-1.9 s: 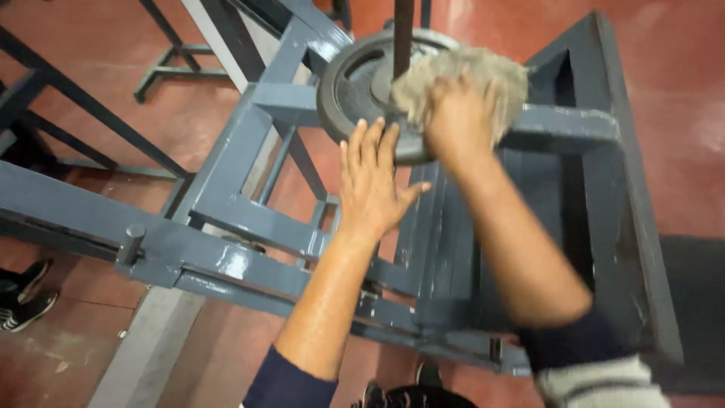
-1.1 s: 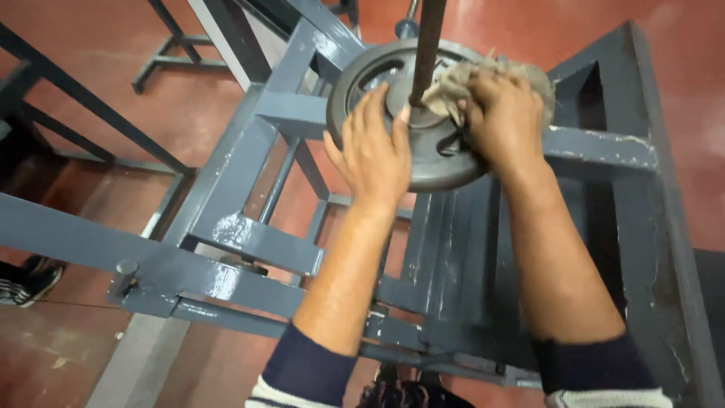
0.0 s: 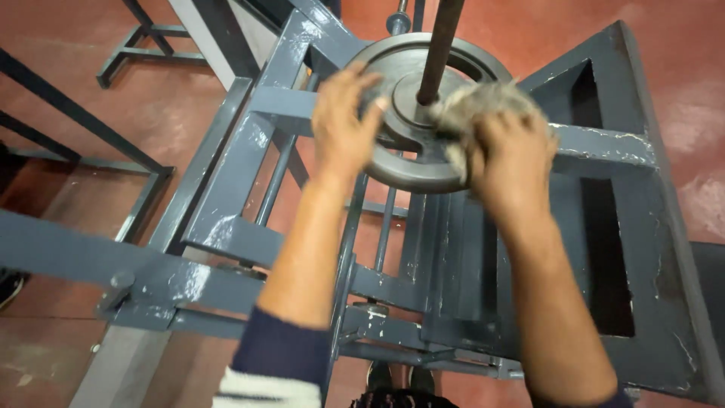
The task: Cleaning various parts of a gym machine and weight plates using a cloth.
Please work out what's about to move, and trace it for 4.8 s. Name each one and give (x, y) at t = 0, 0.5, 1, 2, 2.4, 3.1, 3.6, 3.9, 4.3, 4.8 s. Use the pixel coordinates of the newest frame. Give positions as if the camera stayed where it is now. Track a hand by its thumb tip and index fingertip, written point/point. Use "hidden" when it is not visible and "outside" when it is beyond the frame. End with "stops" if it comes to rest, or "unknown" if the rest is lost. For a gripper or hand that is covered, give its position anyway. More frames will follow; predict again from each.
beige cleaning cloth: (485, 119) (487, 135) (465, 140) (460, 149) (479, 144) (474, 118) (451, 136) (393, 146) (396, 143) (384, 147)
left hand: (380, 101)/(370, 74) (436, 137)/(426, 114) (368, 111)/(368, 101) (361, 98)/(358, 84) (424, 136)/(419, 114) (412, 136)/(409, 121) (405, 142)/(401, 124) (353, 123)/(334, 84) (445, 166)/(434, 134) (410, 129)/(396, 112)
right hand: (468, 139)/(475, 125) (474, 153)/(476, 129) (453, 156)/(458, 137) (444, 163)/(448, 141) (472, 163)/(495, 129) (466, 135)/(477, 113) (421, 154)/(430, 130) (400, 115)/(391, 83) (454, 117)/(452, 105) (467, 114)/(465, 100)

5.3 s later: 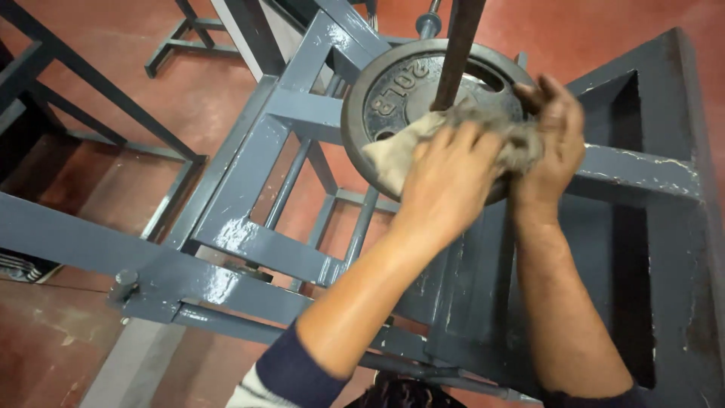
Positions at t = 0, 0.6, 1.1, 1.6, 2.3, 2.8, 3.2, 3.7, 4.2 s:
beige cleaning cloth: (453, 145) (466, 128) (458, 136) (386, 125) (388, 70) (404, 125) (454, 127) (475, 80) (440, 151)
left hand: (498, 164)/(497, 137) (508, 131)/(516, 111) (500, 148)/(503, 130) (417, 146)/(414, 125) (412, 64)/(419, 44) (416, 127)/(411, 106) (478, 132)/(478, 103) (442, 122)/(432, 93) (399, 88)/(378, 110)
right hand: (556, 102)/(537, 80) (584, 119)/(537, 78) (566, 121)/(537, 81) (461, 139)/(472, 114) (425, 139)/(434, 114) (479, 121)/(490, 85) (515, 134)/(531, 99) (462, 89)/(475, 51) (447, 159)/(461, 130)

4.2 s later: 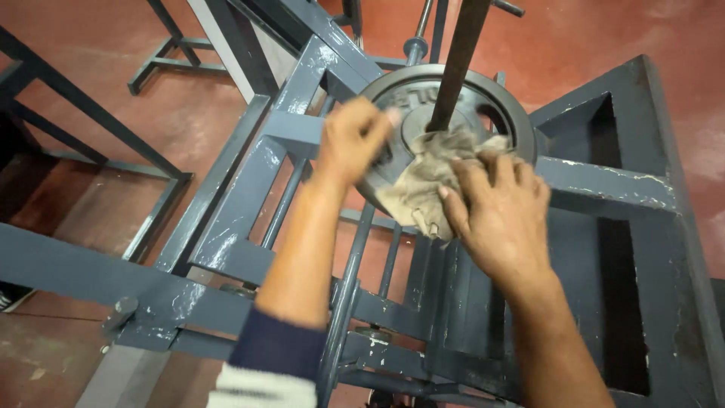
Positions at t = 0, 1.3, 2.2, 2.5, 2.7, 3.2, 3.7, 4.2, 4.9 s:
beige cleaning cloth: (442, 179) (415, 181) (466, 135) (526, 130) (537, 143) (529, 140) (587, 166) (641, 179) (675, 226)
round gray 20 lb weight plate: (438, 138) (428, 137) (426, 131) (405, 133) (406, 123) stops
left hand: (401, 117)/(379, 137) (387, 100)/(365, 113) (400, 100)/(386, 98) (467, 155)/(454, 143) (468, 151)/(456, 141) (466, 156)/(452, 143) (465, 155)/(455, 145) (610, 149)/(583, 121) (626, 161)/(607, 142)
right hand: (449, 187)/(463, 158) (443, 196)/(434, 163) (475, 162)/(470, 128) (525, 146)/(534, 121) (509, 149)/(512, 127) (508, 160)/(507, 135) (586, 168)/(571, 149) (634, 196)/(631, 172) (683, 242)/(682, 212)

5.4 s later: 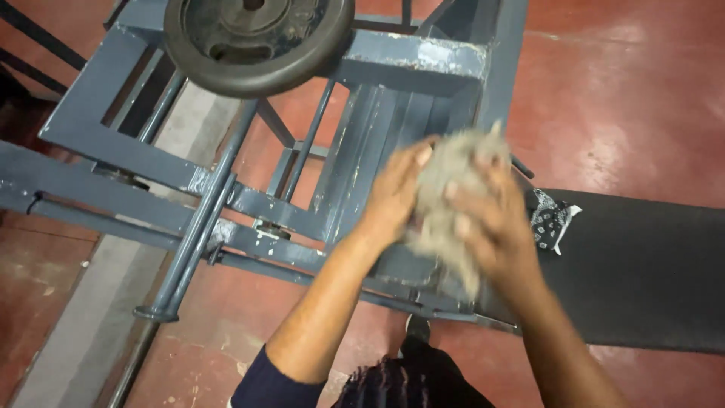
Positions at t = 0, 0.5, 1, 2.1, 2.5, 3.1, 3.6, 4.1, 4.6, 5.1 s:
beige cleaning cloth: (455, 198) (468, 249) (455, 269) (481, 94) (480, 66) (516, 38) (539, 120) (551, 133) (524, 141) (522, 189)
left hand: (425, 157)/(430, 139) (433, 224)/(441, 196) (415, 218)/(434, 201) (554, 247)/(499, 165) (535, 249)/(503, 177) (517, 238)/(498, 173) (560, 225)/(500, 163) (554, 229)/(510, 180) (543, 257)/(526, 205) (531, 257)/(506, 205)
right hand: (456, 225)/(452, 192) (442, 285)/(452, 266) (448, 291)/(428, 284) (483, 127)/(478, 80) (475, 102)/(475, 58) (505, 90)/(506, 45) (534, 147)/(533, 118) (517, 191)/(486, 188) (491, 189)/(454, 190) (515, 210)/(519, 179)

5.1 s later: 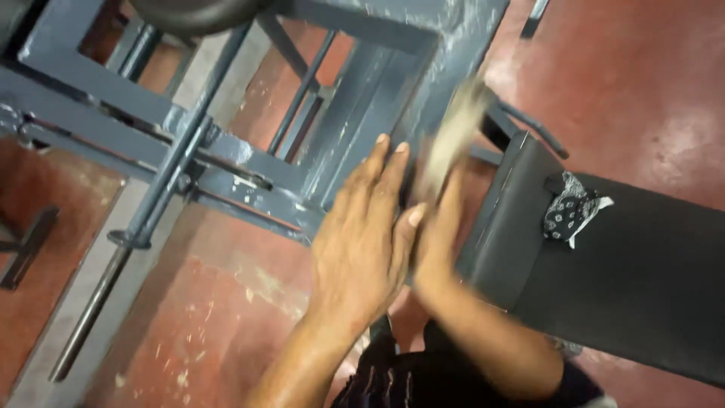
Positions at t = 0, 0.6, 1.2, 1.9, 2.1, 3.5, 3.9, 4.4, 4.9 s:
beige cleaning cloth: (453, 136) (341, 203) (338, 187) (323, 172) (362, 181) (340, 188) (271, 207) (300, 207) (282, 208)
left hand: (419, 209)/(395, 145) (341, 224)/(344, 164) (351, 208)/(334, 172) (327, 202)/(315, 178) (343, 200)/(336, 181) (339, 207)/(328, 193) (282, 224)/(259, 214) (310, 225)/(301, 209) (292, 227)/(279, 205)
right hand: (436, 159)/(457, 125) (343, 235)/(336, 147) (335, 209)/(311, 183) (308, 189)/(303, 157) (306, 184)/(300, 146) (404, 190)/(416, 173) (385, 205)/(384, 177) (347, 227)/(330, 195) (330, 215)/(322, 182)

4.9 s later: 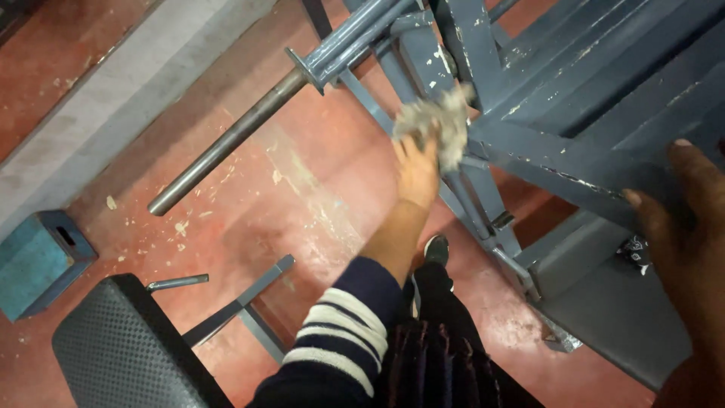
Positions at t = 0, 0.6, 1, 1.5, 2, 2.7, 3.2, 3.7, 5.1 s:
beige cleaning cloth: (434, 129) (439, 153) (434, 169) (441, 165) (453, 122) (484, 80) (505, 49) (475, 92) (496, 91)
left hand: (426, 156)/(437, 123) (428, 173)/(442, 147) (442, 182)/(448, 162) (438, 178)/(448, 156) (446, 139)/(456, 118) (468, 109)/(497, 83) (490, 42)/(516, 18) (444, 21)/outside (461, 29)/(478, 28)
right hand: (631, 197)/(675, 155) (631, 192)/(673, 146) (619, 195)/(659, 149) (628, 195)/(671, 150) (605, 228)/(650, 176) (479, 148)/(510, 111) (446, 56)/(482, 33) (452, 98)/(479, 88) (490, 103)/(504, 103)

